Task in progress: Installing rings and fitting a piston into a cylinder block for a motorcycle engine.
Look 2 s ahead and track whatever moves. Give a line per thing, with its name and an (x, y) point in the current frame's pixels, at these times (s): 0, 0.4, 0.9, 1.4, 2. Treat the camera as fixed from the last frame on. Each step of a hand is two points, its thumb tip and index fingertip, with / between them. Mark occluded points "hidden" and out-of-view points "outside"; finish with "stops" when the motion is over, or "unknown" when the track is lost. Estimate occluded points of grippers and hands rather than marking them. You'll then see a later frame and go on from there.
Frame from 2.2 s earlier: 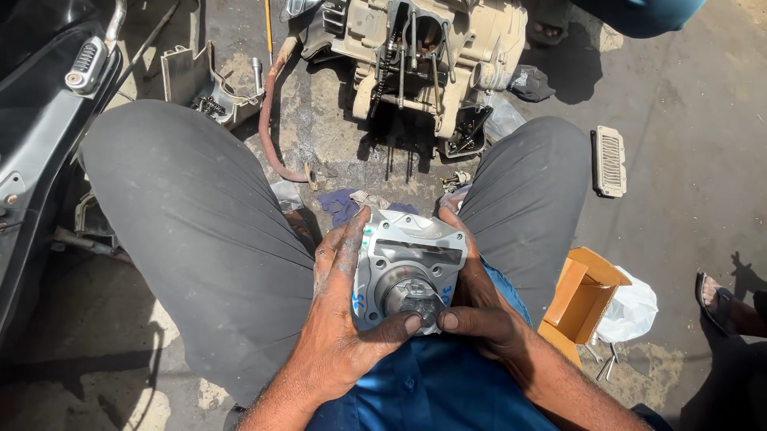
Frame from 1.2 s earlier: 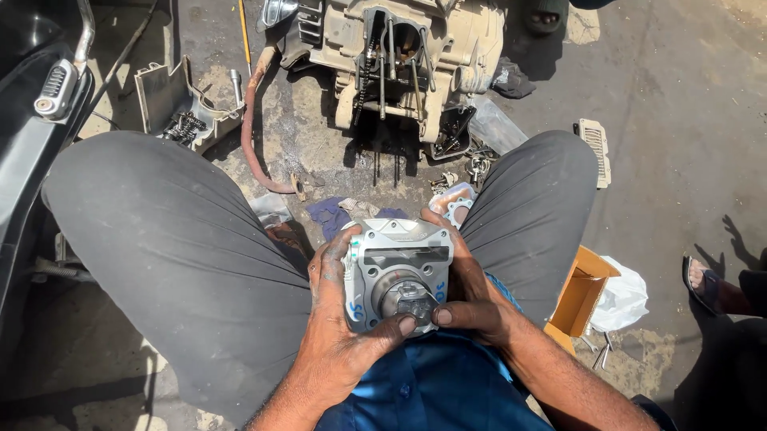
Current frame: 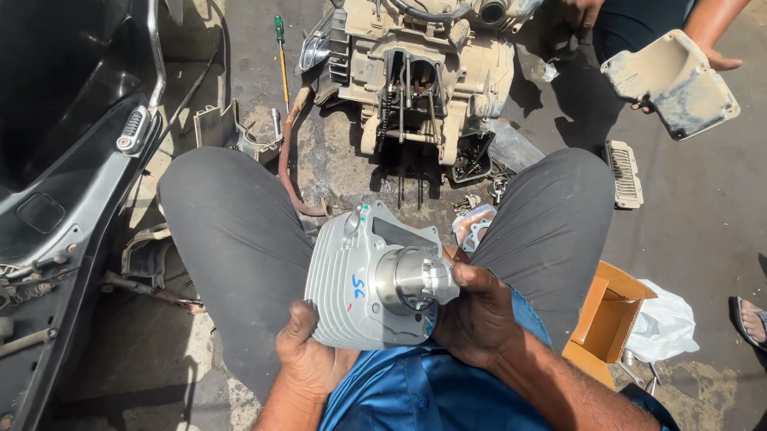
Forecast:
silver finned cylinder block: (366, 281) (355, 282) (356, 315) (340, 307) (325, 315)
metal piston: (429, 279) (433, 287) (448, 330) (445, 321) (434, 333)
left hand: (291, 304)/(347, 261) (325, 326)/(350, 270) (318, 361)/(340, 287) (328, 386)/(334, 319) (330, 386)/(319, 302)
right hand: (458, 269)/(403, 240) (459, 319)/(452, 258) (444, 379)/(444, 303) (446, 371)/(433, 287) (438, 395)/(428, 294)

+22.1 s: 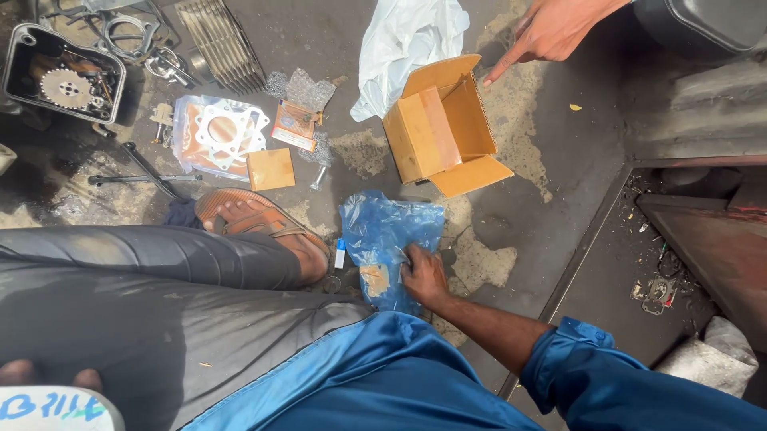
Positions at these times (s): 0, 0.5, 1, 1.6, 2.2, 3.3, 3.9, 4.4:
blue plastic bag: (389, 245) (391, 262) (427, 228) (450, 281) stops
piston pin in clear wrapper: (319, 177) (319, 177) (319, 177) (319, 177) (297, 170) (318, 249) (276, 321) outside
right hand: (403, 266)/(408, 256) (418, 285)/(402, 268) (439, 197)/(421, 198) (387, 234)/(376, 217) (333, 182)/(321, 169) (332, 158)/(317, 155) (289, 186)/(286, 178) (228, 335)/(196, 334)

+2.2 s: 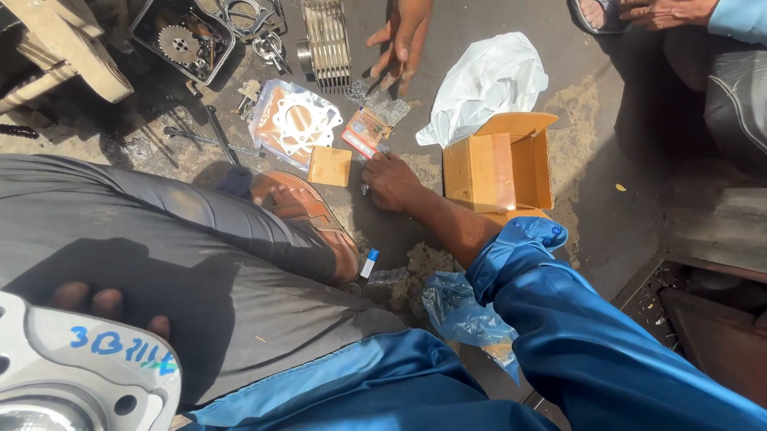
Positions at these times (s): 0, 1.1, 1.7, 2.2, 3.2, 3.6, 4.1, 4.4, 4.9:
silver finned cylinder block: (74, 377) hidden outside outside outside stops
piston pin in clear wrapper: (366, 187) (391, 270) (341, 322) outside hidden hidden hidden hidden hidden
right hand: (382, 203)/(376, 188) (400, 185)/(387, 179) (359, 200)/(356, 193) (302, 326)/(273, 315) outside outside outside outside outside

